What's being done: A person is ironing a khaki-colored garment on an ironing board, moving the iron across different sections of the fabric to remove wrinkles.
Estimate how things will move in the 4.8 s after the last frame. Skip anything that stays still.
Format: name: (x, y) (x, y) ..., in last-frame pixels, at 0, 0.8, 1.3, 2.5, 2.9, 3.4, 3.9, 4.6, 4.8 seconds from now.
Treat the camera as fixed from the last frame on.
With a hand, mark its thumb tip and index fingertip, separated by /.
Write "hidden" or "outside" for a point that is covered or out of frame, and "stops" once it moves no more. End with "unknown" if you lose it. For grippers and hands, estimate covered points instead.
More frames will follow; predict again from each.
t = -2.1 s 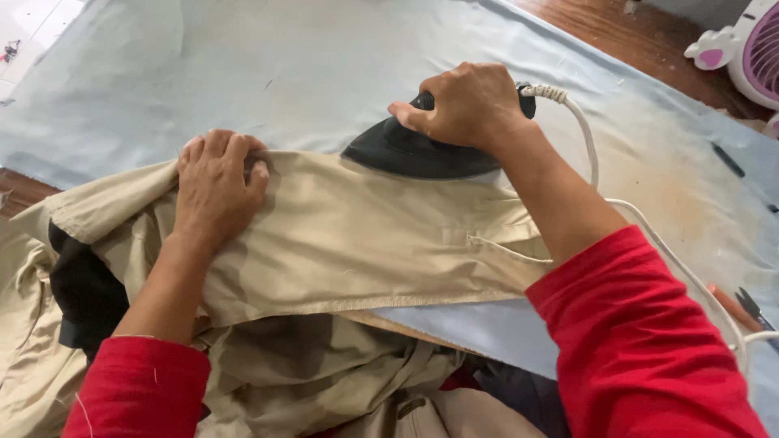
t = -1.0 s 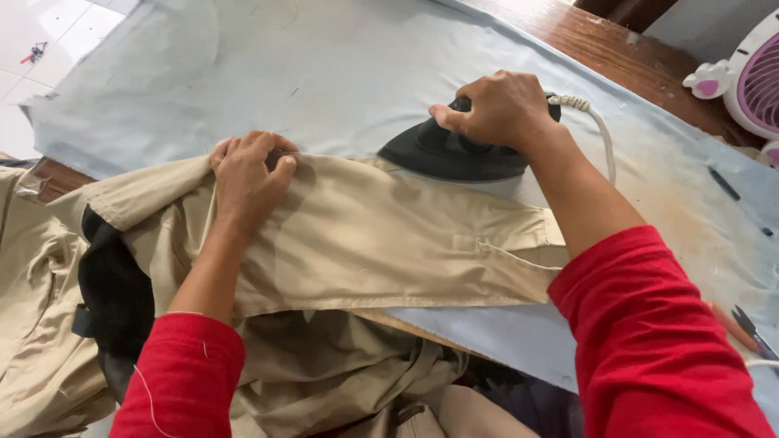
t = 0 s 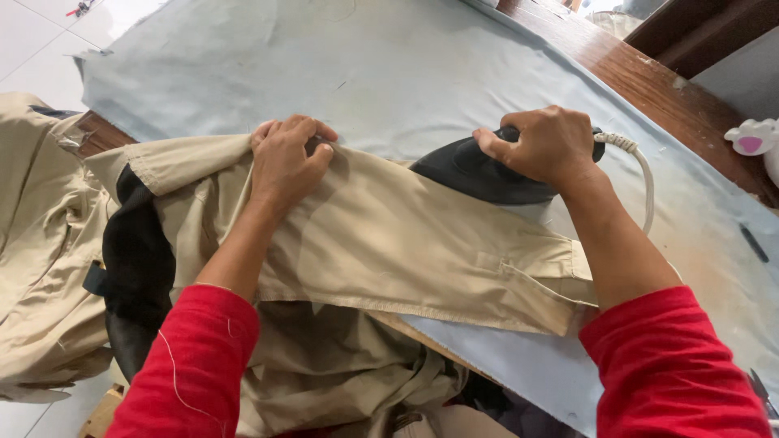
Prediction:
black clothes iron: (503, 169) (474, 166) (545, 177) (479, 163) (488, 163) (485, 164) (476, 161) (486, 165) (513, 167)
left hand: (329, 155)/(335, 146) (319, 146)/(330, 137) (321, 149)/(332, 140) (317, 146)/(328, 140) (311, 144)/(328, 141) (309, 146)/(326, 143) (308, 143)/(324, 141) (307, 144)/(325, 140) (314, 145)/(327, 138)
right hand: (481, 143)/(505, 142) (445, 146)/(466, 138) (527, 154)/(550, 151) (464, 116)/(484, 146) (484, 115)/(510, 143) (484, 117)/(510, 147) (461, 118)/(490, 146) (474, 124)/(501, 149) (505, 129)/(518, 140)

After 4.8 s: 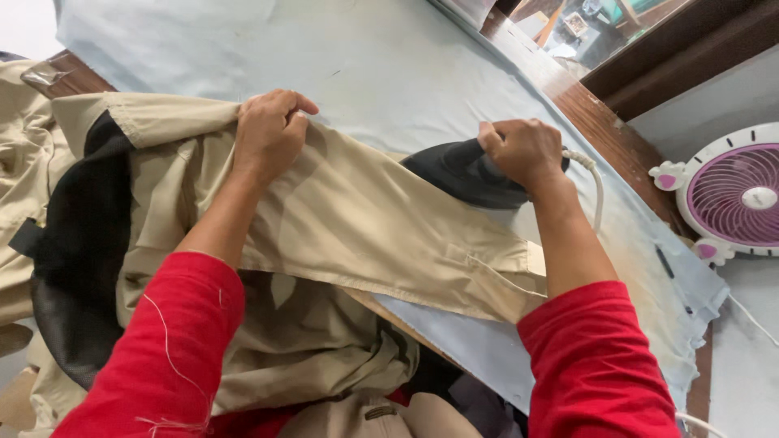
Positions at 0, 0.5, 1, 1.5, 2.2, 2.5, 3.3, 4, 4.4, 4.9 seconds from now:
black clothes iron: (483, 173) (459, 163) (472, 166) (456, 168) (478, 174) (453, 164) (447, 165) (448, 160) (470, 167) (472, 169)
right hand: (481, 136)/(489, 149) (443, 129)/(453, 144) (470, 127)/(483, 145) (439, 133)/(453, 148) (473, 141)/(484, 153) (435, 137)/(442, 146) (425, 136)/(437, 150) (437, 125)/(447, 138) (468, 131)/(478, 143) (462, 134)/(475, 148)

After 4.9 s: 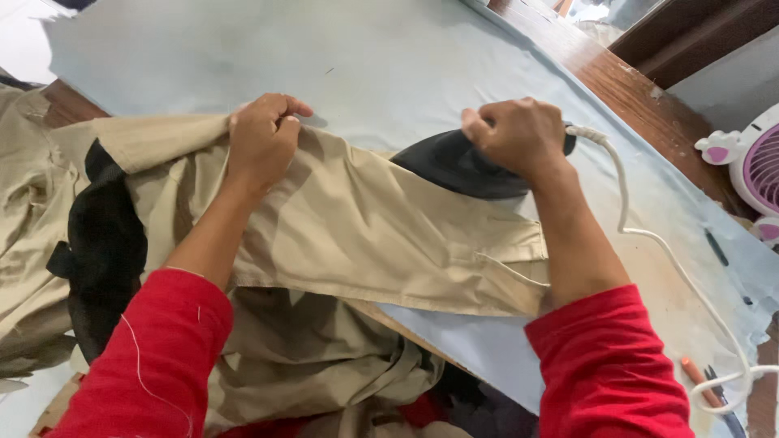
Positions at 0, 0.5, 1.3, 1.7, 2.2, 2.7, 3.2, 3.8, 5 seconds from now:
black clothes iron: (480, 162) (471, 159) (446, 160) (501, 166) (450, 159) (484, 155) (453, 152) (447, 161) (471, 160)
right hand: (465, 125)/(482, 137) (446, 130)/(461, 135) (412, 134)/(427, 143) (491, 128)/(505, 141) (416, 130)/(431, 135) (476, 121)/(488, 130) (430, 128)/(444, 133) (422, 139)/(440, 142) (454, 125)/(468, 135)

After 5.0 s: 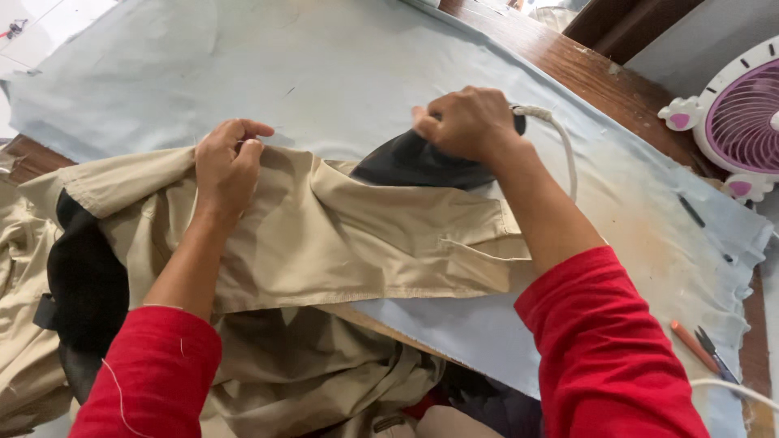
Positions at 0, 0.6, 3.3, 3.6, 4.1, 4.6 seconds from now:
black clothes iron: (438, 158) (412, 158) (434, 159) (434, 159) (434, 159) (437, 169)
left hand: (254, 150)/(271, 139) (257, 151)/(274, 142) (271, 152)/(281, 155) (270, 152)/(278, 155) (277, 151)/(280, 148) (272, 150)/(277, 147)
right hand: (418, 126)/(434, 134) (370, 143)/(387, 144) (664, 404)/(619, 375) (493, 139)/(499, 115) (413, 126)/(432, 139) (411, 146)/(437, 159)

